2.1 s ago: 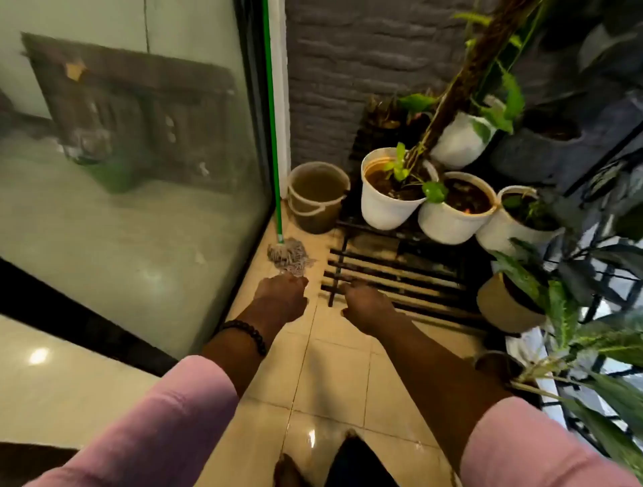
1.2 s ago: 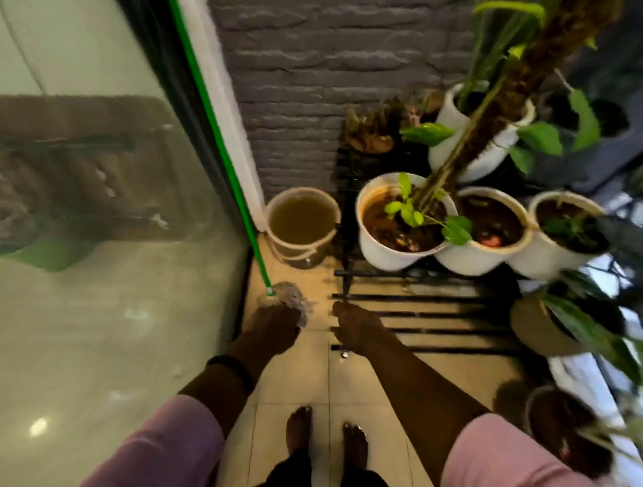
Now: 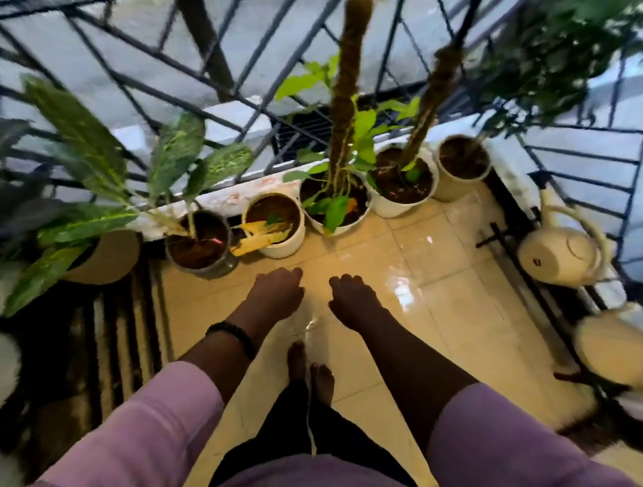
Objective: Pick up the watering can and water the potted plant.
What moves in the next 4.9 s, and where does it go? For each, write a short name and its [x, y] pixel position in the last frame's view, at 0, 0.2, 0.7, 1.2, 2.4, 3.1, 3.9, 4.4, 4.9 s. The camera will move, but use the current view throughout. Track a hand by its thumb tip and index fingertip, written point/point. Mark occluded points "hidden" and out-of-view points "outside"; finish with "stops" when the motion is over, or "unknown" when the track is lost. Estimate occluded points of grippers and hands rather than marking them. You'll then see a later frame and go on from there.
beige faceted watering can with round cap: [613, 348] [613, 348] [613, 348] [613, 348] [626, 346] outside outside [596, 247] [571, 210]
left hand: [301, 287]/[297, 269] [330, 275]/[338, 255] [486, 291]/[487, 278] [609, 291]/[604, 281] outside/[642, 351] outside outside [624, 227]/[605, 202] [589, 200]/[556, 172]
right hand: [331, 297]/[335, 280] [366, 283]/[378, 267] [505, 311]/[511, 305] [620, 321]/[620, 315] outside outside outside [632, 206]/[632, 223] [591, 171]/[591, 179]

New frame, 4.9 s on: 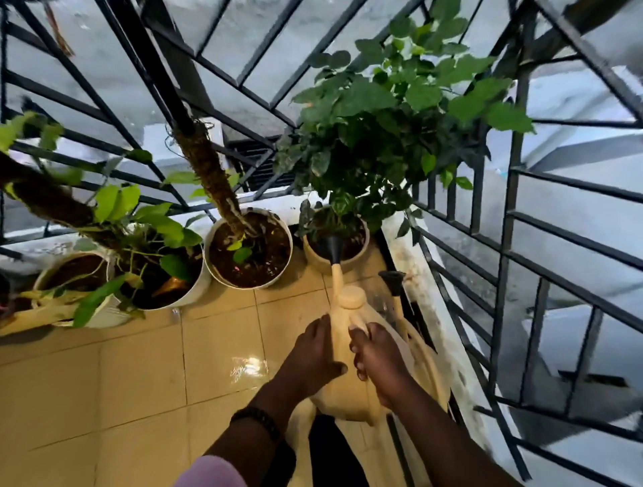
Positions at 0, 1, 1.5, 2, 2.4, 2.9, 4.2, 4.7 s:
beige faceted watering can with round cap: [357, 362] [342, 296] [345, 287] [342, 290] [312, 289] [272, 295] [227, 306] [160, 316]
left hand: [349, 367]/[328, 310] [338, 304]/[323, 281] [340, 293]/[326, 274] [337, 298]/[319, 277] [317, 310]/[296, 289] [284, 311]/[259, 291] [255, 318]/[225, 288] [202, 324]/[163, 298]
right hand: [352, 327]/[352, 337] [348, 260]/[344, 257] [355, 251]/[348, 252] [351, 257]/[347, 251] [310, 271]/[310, 254] [269, 267]/[269, 254] [233, 272]/[240, 268] [166, 282]/[171, 271]

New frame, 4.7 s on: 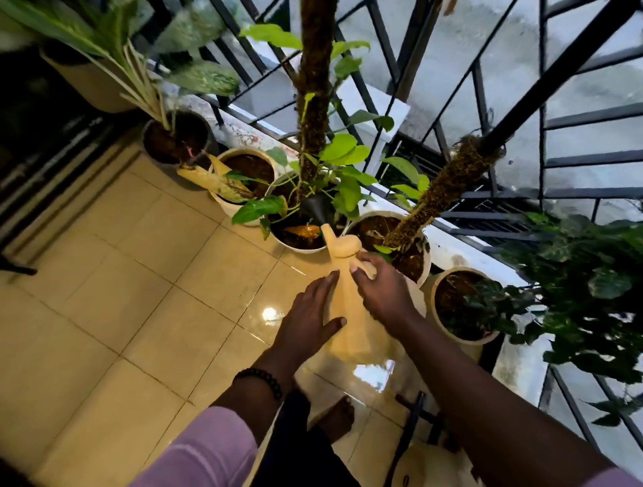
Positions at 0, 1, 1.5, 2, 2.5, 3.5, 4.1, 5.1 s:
beige faceted watering can with round cap: [359, 309] [312, 277] [245, 208] [231, 177] [230, 174] [114, 100] [113, 104] outside
left hand: [347, 317]/[335, 268] [307, 292]/[291, 241] [242, 214]/[214, 165] [226, 185]/[201, 148] [222, 182]/[200, 147] [111, 102]/[86, 75] [113, 108]/[91, 86] outside
right hand: [354, 263]/[358, 252] [307, 229]/[311, 223] [237, 155]/[236, 145] [212, 129]/[217, 129] [209, 128]/[211, 129] [86, 43]/[90, 49] [87, 52]/[87, 56] outside

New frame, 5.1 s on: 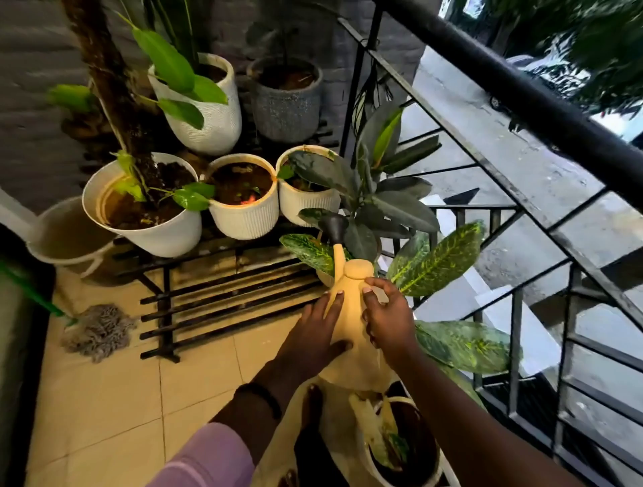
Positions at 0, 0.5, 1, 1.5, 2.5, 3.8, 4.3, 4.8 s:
beige faceted watering can with round cap: [357, 333] [346, 300] [345, 288] [339, 285] [340, 282] [310, 232] [301, 181] [309, 162]
left hand: [353, 341]/[340, 289] [341, 305]/[332, 268] [339, 287]/[334, 257] [333, 282]/[328, 257] [335, 280]/[330, 257] [311, 244]/[294, 205] [295, 186]/[287, 155] [303, 165]/[295, 140]
right hand: [368, 286]/[366, 279] [354, 260]/[350, 256] [351, 246]/[348, 248] [345, 242]/[341, 250] [348, 245]/[345, 248] [315, 201]/[313, 198] [305, 140]/[303, 136] [311, 116]/[311, 115]

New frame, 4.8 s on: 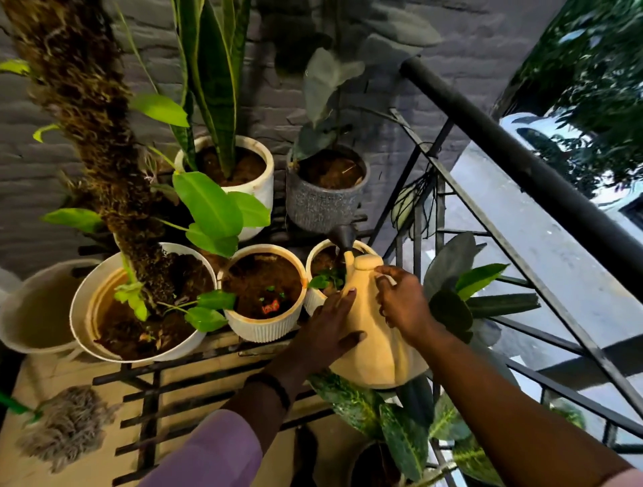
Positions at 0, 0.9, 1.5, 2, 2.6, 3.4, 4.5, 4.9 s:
beige faceted watering can with round cap: [373, 328] [376, 253] [399, 206] [389, 212] [371, 227] [324, 198] [330, 264] [340, 310]
left hand: [365, 330]/[353, 287] [370, 262]/[357, 217] [390, 214]/[366, 183] [386, 221]/[368, 185] [381, 246]/[355, 208] [329, 215]/[286, 194] [337, 269]/[306, 243] [344, 312]/[310, 285]
right hand: [382, 272]/[378, 263] [390, 200]/[386, 193] [384, 156]/[381, 154] [395, 163]/[396, 166] [381, 191]/[388, 203] [292, 163]/[288, 154] [329, 223]/[327, 214] [327, 264]/[319, 257]

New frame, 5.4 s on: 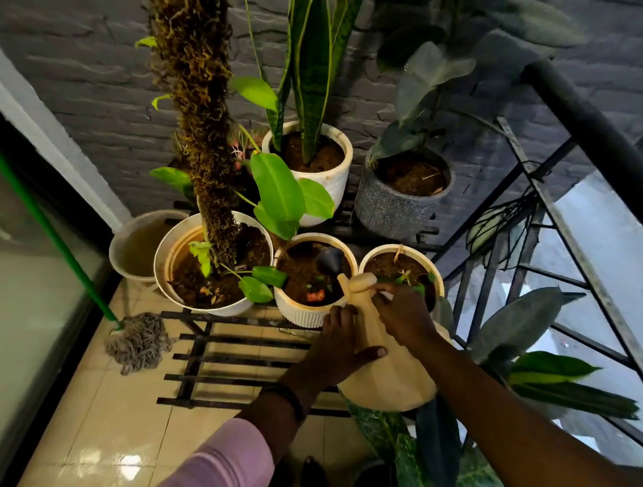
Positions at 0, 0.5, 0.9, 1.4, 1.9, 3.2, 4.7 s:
beige faceted watering can with round cap: [385, 351] [381, 354] [351, 348] [293, 375] [255, 359] [210, 360] [87, 179]
left hand: [385, 350]/[356, 310] [382, 357]/[352, 314] [359, 355]/[320, 309] [298, 378]/[252, 345] [250, 364]/[209, 324] [213, 361]/[182, 315] [80, 154]/[86, 130]
right hand: [376, 290]/[370, 284] [372, 297]/[368, 290] [349, 300]/[345, 289] [265, 324]/[262, 314] [207, 305]/[209, 296] [187, 298]/[191, 293] [82, 108]/[81, 109]

